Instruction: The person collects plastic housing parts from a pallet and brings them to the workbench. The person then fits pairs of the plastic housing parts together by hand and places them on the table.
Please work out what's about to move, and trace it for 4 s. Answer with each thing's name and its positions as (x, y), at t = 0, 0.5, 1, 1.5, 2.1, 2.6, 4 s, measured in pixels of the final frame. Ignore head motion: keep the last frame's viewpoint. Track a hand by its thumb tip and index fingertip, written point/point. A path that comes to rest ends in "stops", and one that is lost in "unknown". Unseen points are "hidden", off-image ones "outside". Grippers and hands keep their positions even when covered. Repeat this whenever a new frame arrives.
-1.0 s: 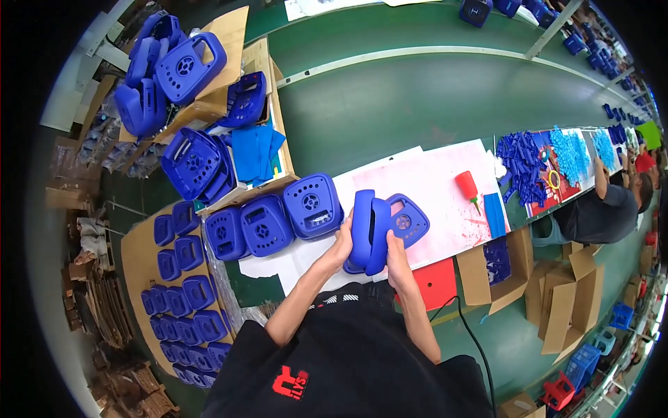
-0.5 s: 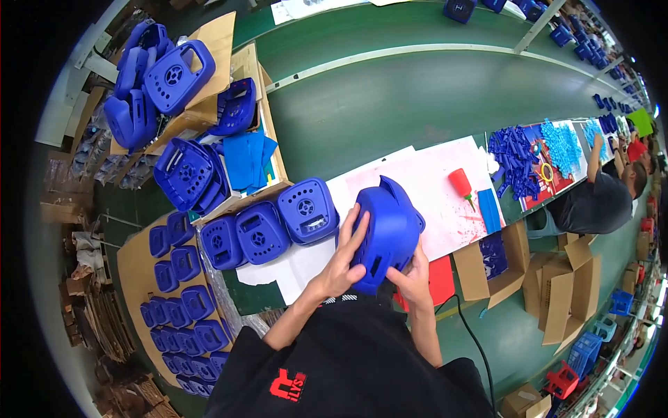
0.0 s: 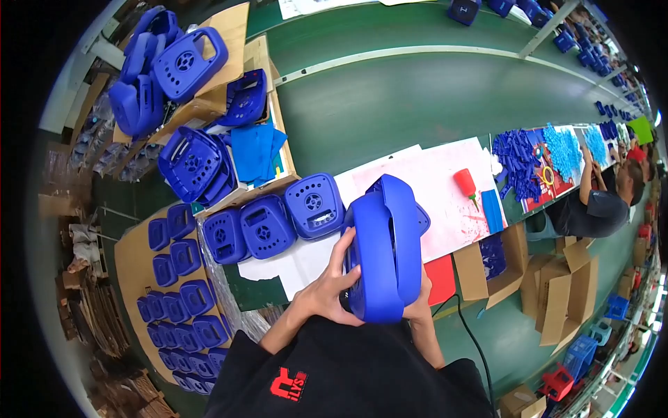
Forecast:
blue plastic housing half: (371, 258) (250, 302) (218, 340) (241, 350) hidden hidden hidden
blue plastic housing half: (403, 246) (304, 310) (213, 352) (240, 361) (246, 296) (247, 286) (247, 286)
left hand: (368, 319)/(364, 266) (215, 309)/(256, 272) (207, 345)/(228, 325) (223, 337)/(242, 329) (235, 317)/(254, 314) (243, 313)/(253, 311) (335, 257)/(346, 258)
right hand: (374, 299)/(398, 250) (309, 352)/(308, 331) (239, 370)/(211, 368) (219, 351)/(226, 331) (246, 283)/(252, 280) (262, 286)/(266, 278) (399, 201)/(398, 206)

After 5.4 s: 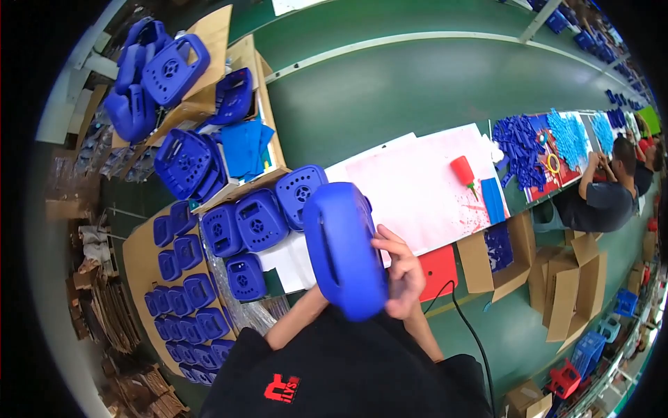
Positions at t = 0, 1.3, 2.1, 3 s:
blue plastic housing half: (332, 251) (328, 286) (334, 283) (284, 332)
blue plastic housing half: (358, 249) (368, 281) (355, 278) (290, 319)
left hand: (349, 246)/(355, 227) (324, 295)/(284, 229) (340, 317)/(321, 250) (249, 297)/(276, 300)
right hand: (388, 298)/(392, 272) (349, 285)/(341, 261) (348, 296)/(346, 264) (293, 364)/(289, 356)

